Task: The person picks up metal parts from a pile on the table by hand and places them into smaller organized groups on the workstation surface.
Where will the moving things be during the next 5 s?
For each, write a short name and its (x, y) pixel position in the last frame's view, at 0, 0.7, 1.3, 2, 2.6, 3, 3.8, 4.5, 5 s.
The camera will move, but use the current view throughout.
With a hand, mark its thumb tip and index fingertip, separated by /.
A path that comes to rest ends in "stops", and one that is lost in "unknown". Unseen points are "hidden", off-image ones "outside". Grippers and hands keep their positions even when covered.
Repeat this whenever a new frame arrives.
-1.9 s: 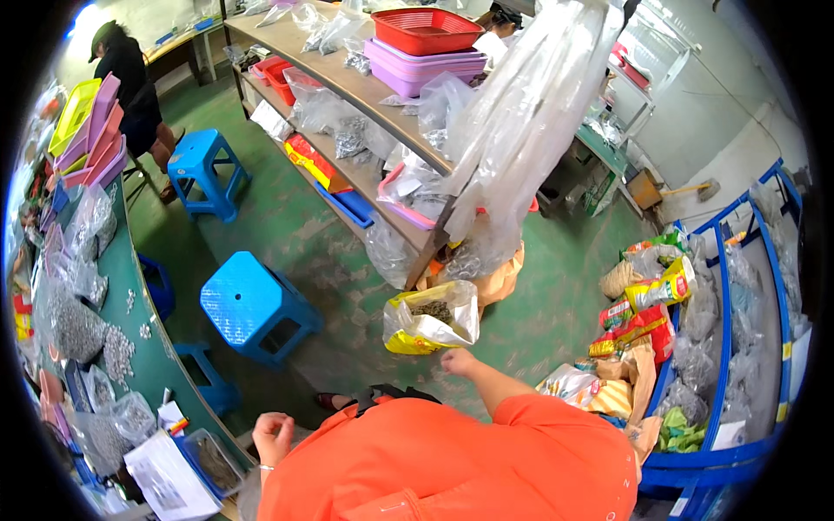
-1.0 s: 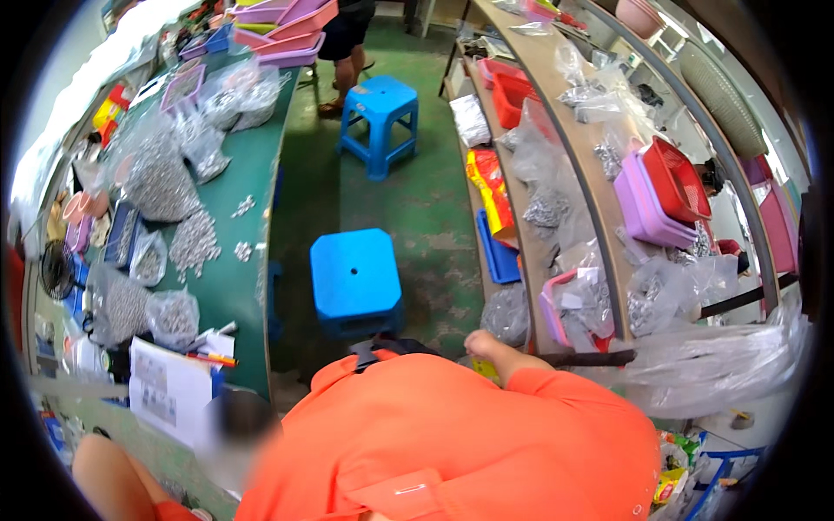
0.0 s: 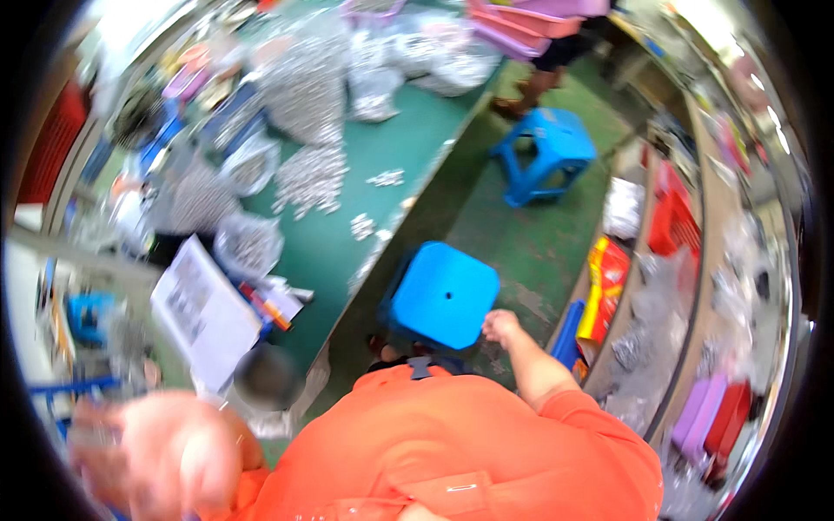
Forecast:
blue plastic stool: (443, 297) (443, 297) (443, 297) (443, 297) (443, 297) (426, 297) hidden hidden hidden
left hand: (184, 507)/(136, 503) (235, 367)/(229, 365) (296, 351)/(291, 345) (329, 297)/(320, 284) (375, 280)/(341, 264) (356, 304)/(330, 283) (360, 305)/(337, 284) (359, 301)/(336, 279) (351, 283)/(330, 259)
right hand: (488, 316)/(483, 317) (418, 189)/(429, 200) (424, 189)/(434, 203) (420, 186)/(431, 199) (417, 208)/(430, 209) (432, 253)/(426, 251) (428, 260)/(421, 258) (424, 244)/(415, 242) (434, 180)/(428, 179)

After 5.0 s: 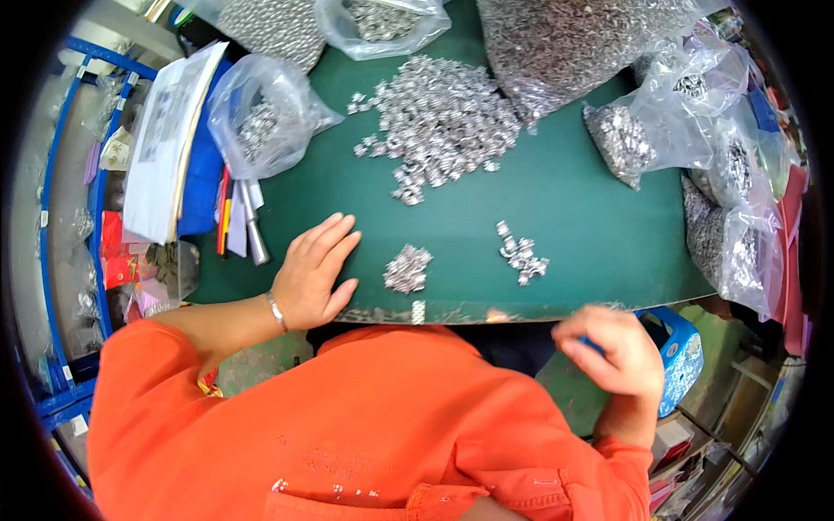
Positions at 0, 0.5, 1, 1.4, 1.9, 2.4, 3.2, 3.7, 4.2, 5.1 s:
small silver metal ring: hidden hidden (424, 215) (416, 217) (429, 221) (429, 221) (429, 221) (429, 221) (412, 252) hidden
small silver metal ring: hidden hidden hidden hidden (441, 196) (441, 196) (441, 196) (432, 196) (436, 227) (436, 227)
left hand: (344, 283)/(353, 233) (369, 282)/(362, 246) (374, 280)/(368, 246) (373, 279)/(368, 244) (368, 276)/(363, 245) (359, 274)/(354, 248) (352, 269)/(352, 251) (350, 274)/(350, 259) (399, 303)/(381, 261) (395, 290)/(385, 254)
right hand: (564, 349)/(561, 339) (449, 230)/(421, 207) (445, 206)/(445, 189) (427, 218)/(433, 211) (484, 201)/(484, 196) (474, 323)/(496, 313) outside/(684, 507) (450, 217)/(446, 208) (432, 262)/(421, 250) (479, 192)/(477, 188)

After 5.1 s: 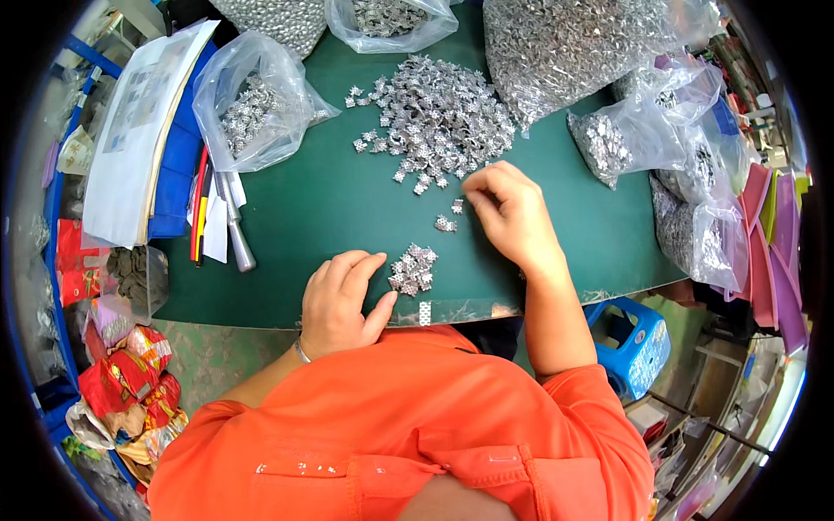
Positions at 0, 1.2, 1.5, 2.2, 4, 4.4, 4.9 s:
small silver metal ring: (446, 224) (446, 224) (446, 224) (446, 224) (446, 224) (456, 228) (545, 227)
small silver metal ring: (457, 206) (525, 208) hidden hidden hidden hidden hidden
small silver metal ring: hidden hidden hidden (464, 222) (473, 200) stops
right hand: (473, 192)/(471, 188) (526, 204)/(527, 196) (502, 256)/(501, 230) (478, 217)/(471, 209) (486, 207)/(480, 200) (459, 230)/(459, 224) (543, 223)/(544, 220)

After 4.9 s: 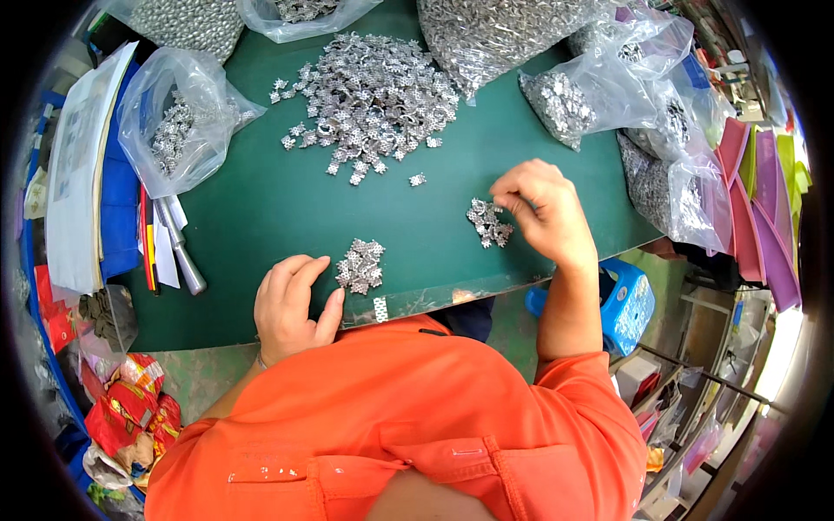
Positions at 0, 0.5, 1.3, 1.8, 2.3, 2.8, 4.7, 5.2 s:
right hand: (501, 195)/(500, 192) (428, 180)/(428, 175) (432, 161)/(418, 151) (406, 189)/(405, 183) (394, 198)/(390, 189) (463, 183)/(455, 177) (460, 187)/(449, 180) (413, 172)/(401, 167)

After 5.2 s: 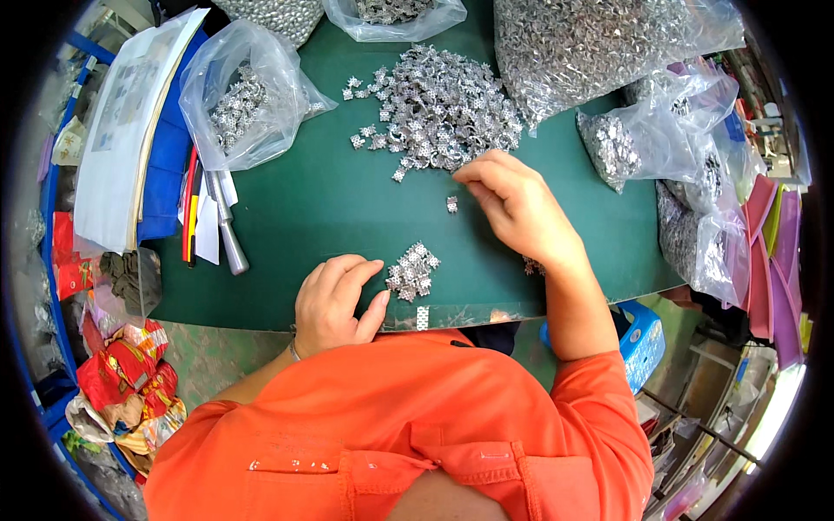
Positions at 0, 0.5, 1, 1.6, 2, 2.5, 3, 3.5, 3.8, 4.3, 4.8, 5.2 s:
small silver metal ring: hidden hidden (445, 212) (465, 209) hidden hidden hidden hidden hidden hidden hidden hidden
small silver metal ring: hidden hidden hidden hidden hidden hidden hidden hidden hidden (469, 196) (476, 211) (478, 214)
right hand: (472, 191)/(462, 185) (487, 186)/(465, 163) (485, 204)/(464, 190) (473, 208)/(477, 202) (458, 202)/(455, 199) (442, 198)/(440, 193) (451, 190)/(449, 181) (461, 223)/(456, 220) (477, 221)/(469, 215) (483, 229)/(474, 222) (493, 207)/(488, 200) (482, 207)/(482, 202)

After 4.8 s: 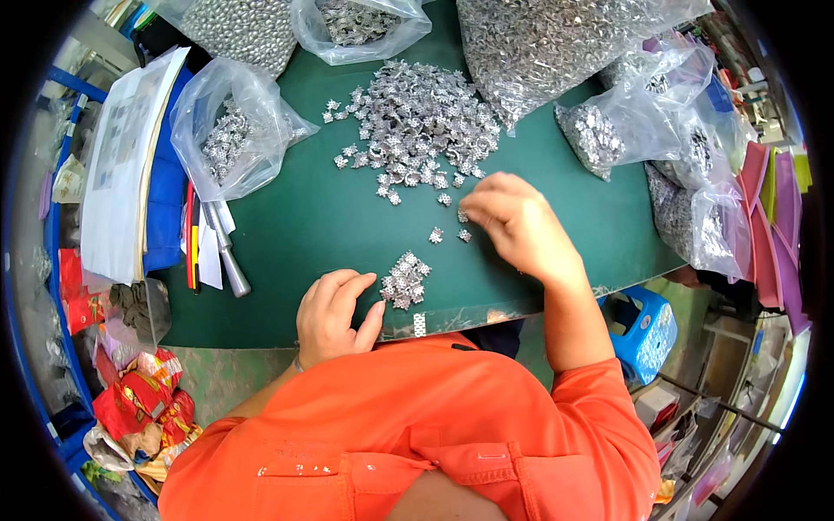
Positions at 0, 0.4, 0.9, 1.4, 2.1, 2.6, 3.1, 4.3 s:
small silver metal ring: hidden hidden hidden (469, 209) (469, 209) (470, 221) (503, 229) hidden
right hand: (479, 210)/(474, 203) (470, 211)/(468, 205) (485, 209)/(488, 204) (480, 193)/(466, 180) (489, 211)/(488, 203) (482, 215)/(479, 208) (517, 204)/(512, 199) (517, 191)/(509, 185)

